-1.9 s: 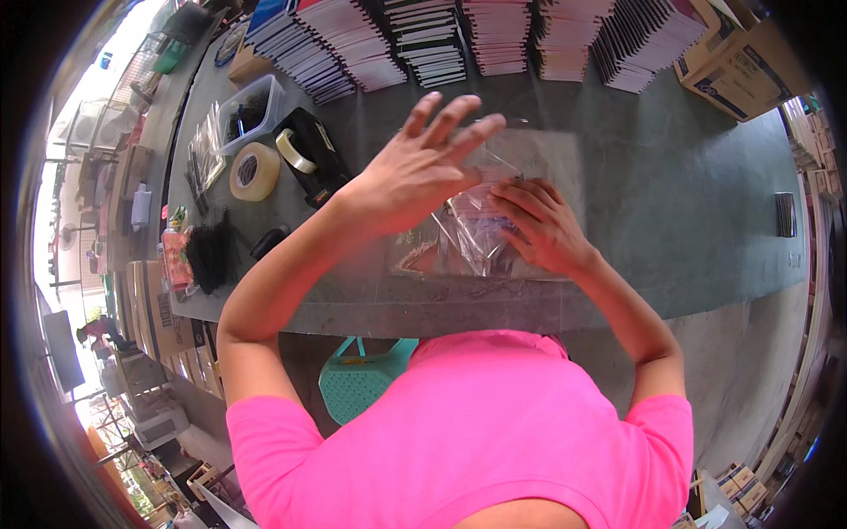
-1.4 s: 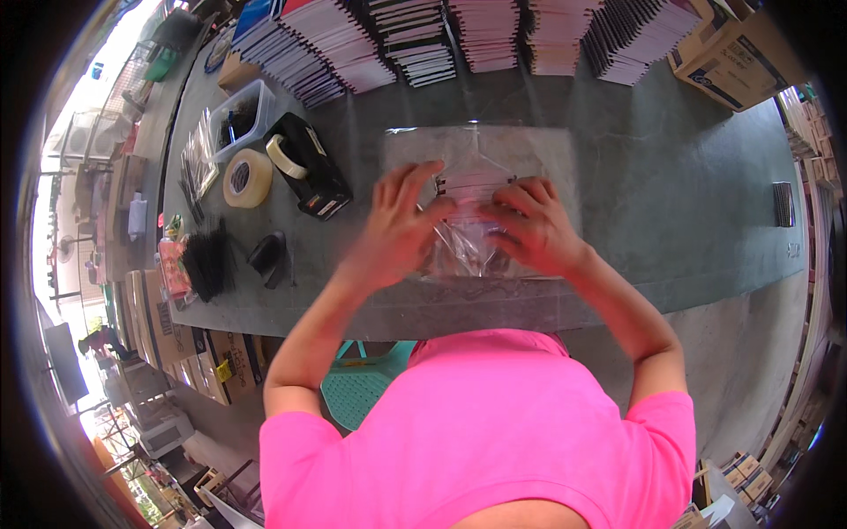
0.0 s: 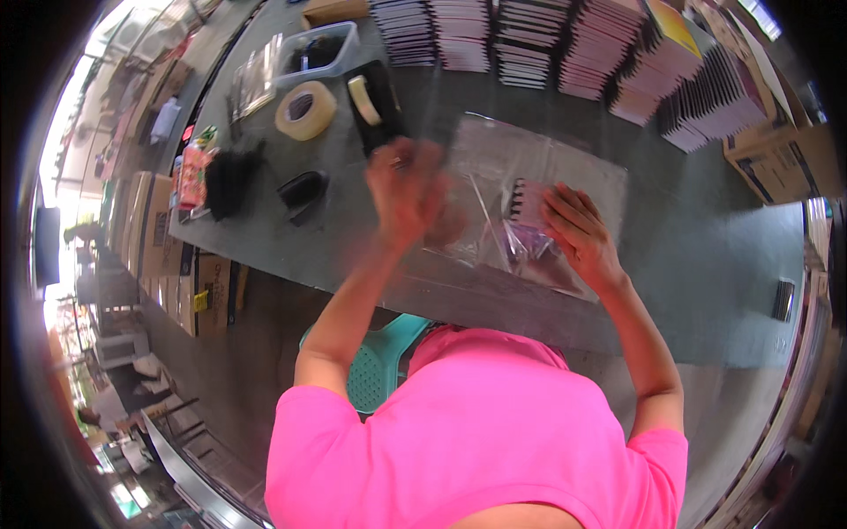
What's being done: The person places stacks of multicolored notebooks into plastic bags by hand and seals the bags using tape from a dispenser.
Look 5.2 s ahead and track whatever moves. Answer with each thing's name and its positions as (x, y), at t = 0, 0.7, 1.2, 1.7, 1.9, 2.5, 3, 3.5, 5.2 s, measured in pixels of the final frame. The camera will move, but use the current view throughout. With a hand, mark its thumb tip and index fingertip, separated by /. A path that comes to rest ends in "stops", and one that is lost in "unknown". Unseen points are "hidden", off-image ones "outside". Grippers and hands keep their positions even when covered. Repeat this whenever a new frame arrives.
plastic-wrapped notebook bundle: (535, 214) (529, 209) (525, 205) (537, 190) (536, 198) (537, 203) stops
small black curved piece: (303, 193) (303, 193) (303, 193) (303, 193) (303, 193) (303, 193) (292, 198) (453, 135) hidden
left hand: (445, 178)/(430, 157) (412, 182)/(424, 199) (524, 248)/(516, 252) (539, 235)/(530, 191) (552, 211)/(526, 155) (499, 230)/(490, 207) (306, 216)/(296, 199) (445, 145)/(446, 132) (503, 166)/(516, 151)
right hand: (550, 232)/(543, 208) (547, 223)/(537, 200) (537, 219)/(534, 173) (583, 233)/(592, 167) (542, 206)/(553, 167) (575, 177)/(551, 179) (634, 233)/(598, 188) outside (546, 233)/(543, 219)

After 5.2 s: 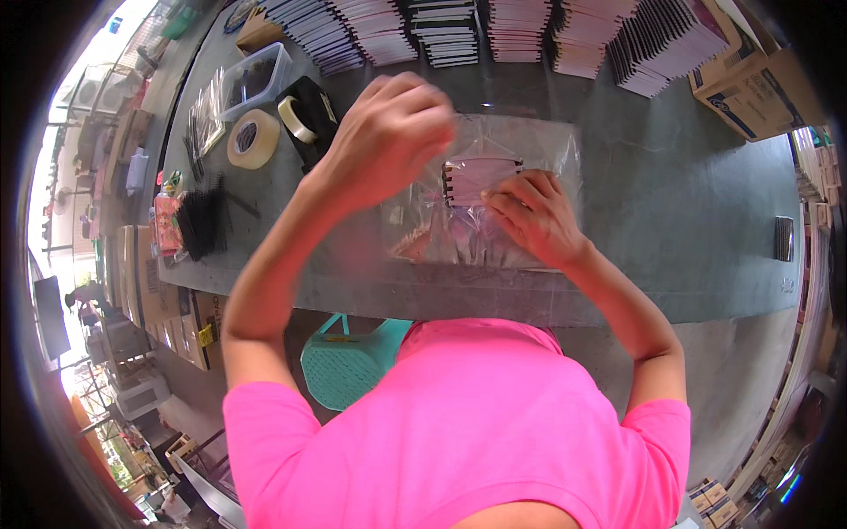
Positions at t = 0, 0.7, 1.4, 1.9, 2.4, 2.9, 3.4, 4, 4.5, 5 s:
plastic-wrapped notebook bundle: (479, 188) (482, 183) (465, 205) (447, 203) (460, 205) (469, 195) (461, 195) (486, 187) (504, 190) (689, 268)
left hand: (430, 156)/(439, 138) (472, 171)/(477, 156) (461, 231)/(467, 215) (307, 148)/(315, 156) (439, 215)/(453, 232) (463, 223)/(451, 234) (306, 142)/(311, 157) (476, 183)/(454, 178) (467, 220)/(470, 162) (623, 342)/(652, 325)
right hand: (498, 214)/(490, 200) (499, 183)/(500, 158) (492, 205)/(470, 179) (500, 202)/(480, 182) (492, 202)/(475, 168) (481, 201)/(473, 151) (492, 161)/(482, 153) (490, 156)/(474, 159) (531, 152)/(512, 162) (644, 286)/(680, 259)

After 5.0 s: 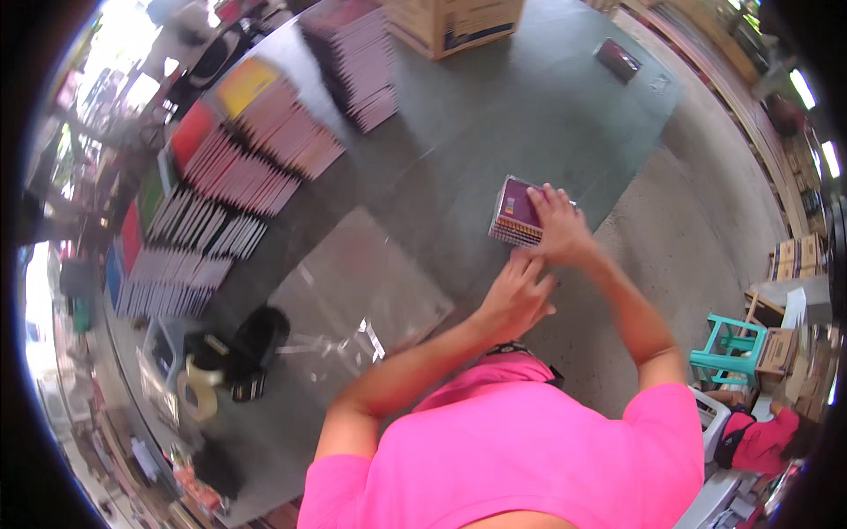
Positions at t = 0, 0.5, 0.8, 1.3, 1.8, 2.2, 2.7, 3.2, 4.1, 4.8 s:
plastic-wrapped notebook bundle: (520, 213) (593, 47) (613, 47) (606, 41) stops
small black curved piece: (262, 333) (262, 333) (262, 333) (262, 333) (262, 333) (262, 333) (262, 333) (262, 333) (253, 341) (236, 455)
blue-handled pliers: hidden hidden hidden hidden hidden hidden hidden (146, 375) (274, 336) (274, 336)
left hand: (544, 309)/(552, 273) (547, 230)/(540, 224) (548, 239)/(543, 235) (558, 225)/(551, 220) (320, 327)/(302, 321) (352, 394)/(339, 383) (152, 337)/(157, 339) (157, 385)/(159, 374) (275, 360)/(265, 356) (294, 303)/(283, 295)
right hand: (522, 249)/(530, 194) (597, 82)/(603, 49) (625, 70)/(629, 49) (580, 73)/(591, 49) (360, 295)/(335, 280) (316, 322)/(298, 303) (388, 372)/(372, 363) (377, 340)/(335, 305) (319, 322)/(298, 293) (331, 319)/(309, 290)

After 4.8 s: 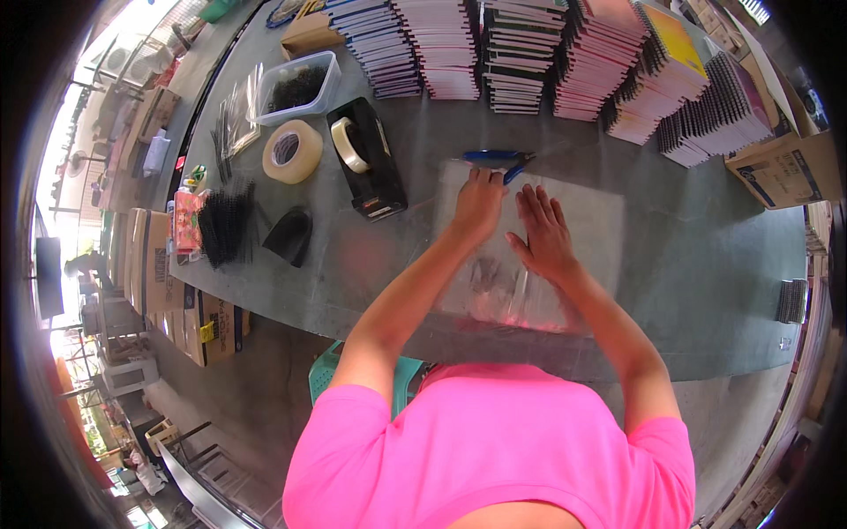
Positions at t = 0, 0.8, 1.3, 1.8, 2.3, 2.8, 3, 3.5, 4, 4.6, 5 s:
stack of multicolored spiral notebooks: hidden outside (507, 127) (527, 159) (552, 182) (565, 211) (584, 207) (618, 205) (628, 206) (648, 217) (649, 228)
left hand: (501, 190)/(500, 174) outside outside (511, 4)/outside outside (546, 12)/outside outside (603, 25)/(605, 13) (592, 15)/outside (669, 48)/(663, 35) (675, 64)/(666, 41)
right hand: (509, 235)/(521, 196) (497, 119)/(487, 111) (520, 126)/(506, 115) (541, 157)/(527, 139) (583, 166)/(560, 160) (583, 206)/(559, 189) (608, 193)/(582, 187) (635, 201)/(614, 191) (650, 199)/(628, 183) (668, 206)/(644, 197) (672, 211)/(645, 208)

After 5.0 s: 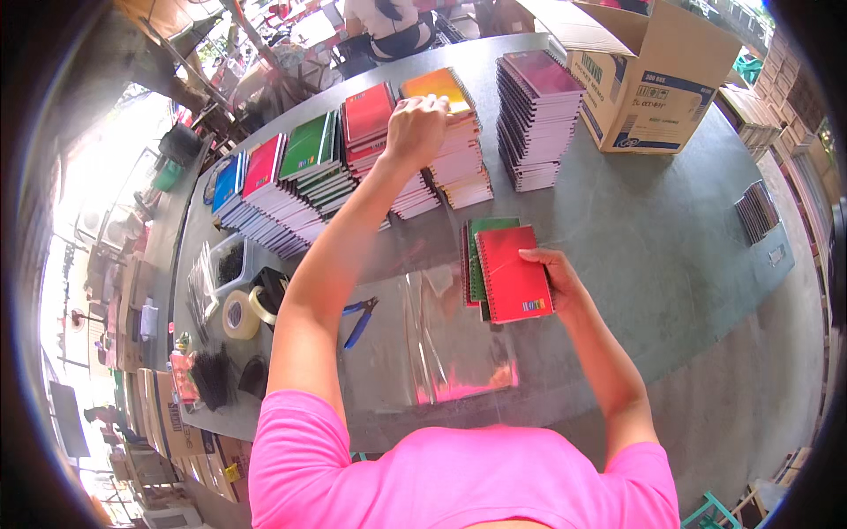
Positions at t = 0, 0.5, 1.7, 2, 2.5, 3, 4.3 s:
blue-handled pliers: (360, 316) (360, 316) (360, 316) (360, 316) (360, 316) (363, 307) (312, 279)
stack of multicolored spiral notebooks: (511, 271) (531, 302) (597, 272) (593, 283) (442, 352) (414, 361) (437, 350)
left hand: (451, 113)/(436, 97) (505, 116)/(474, 104) (592, 120)/(570, 95) (571, 162)/(569, 152) (436, 385)/(421, 344) (376, 324)/(373, 304) (453, 368)/(415, 330)
right hand: (524, 243)/(501, 255) (557, 279)/(523, 274) (624, 254)/(598, 248) (625, 254)/(600, 249) (458, 319)/(446, 297) (423, 386)/(422, 339) (436, 384)/(445, 313)

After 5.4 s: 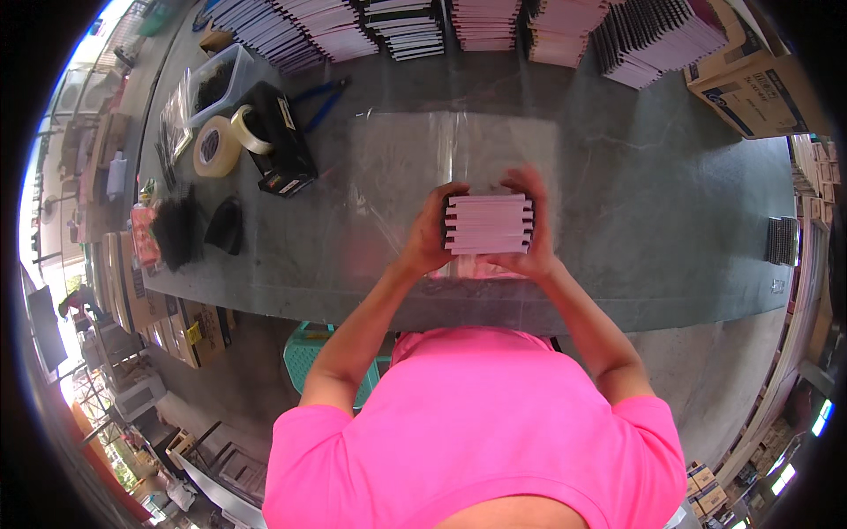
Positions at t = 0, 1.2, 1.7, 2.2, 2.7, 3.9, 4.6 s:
stack of multicolored spiral notebooks: (487, 225) (474, 172) stops
left hand: (475, 236)/(458, 187) (484, 194)/(463, 179) (478, 191)/(456, 171) (443, 178)/(425, 175) (414, 188)/(410, 162) (383, 189)/(378, 179) (405, 181)/(406, 181)
right hand: (475, 259)/(514, 182) (532, 188)/(547, 168) (557, 180)/(574, 165) (558, 183)/(561, 181) (539, 197)/(539, 213) (464, 211)/(465, 209) (468, 216)/(458, 163)

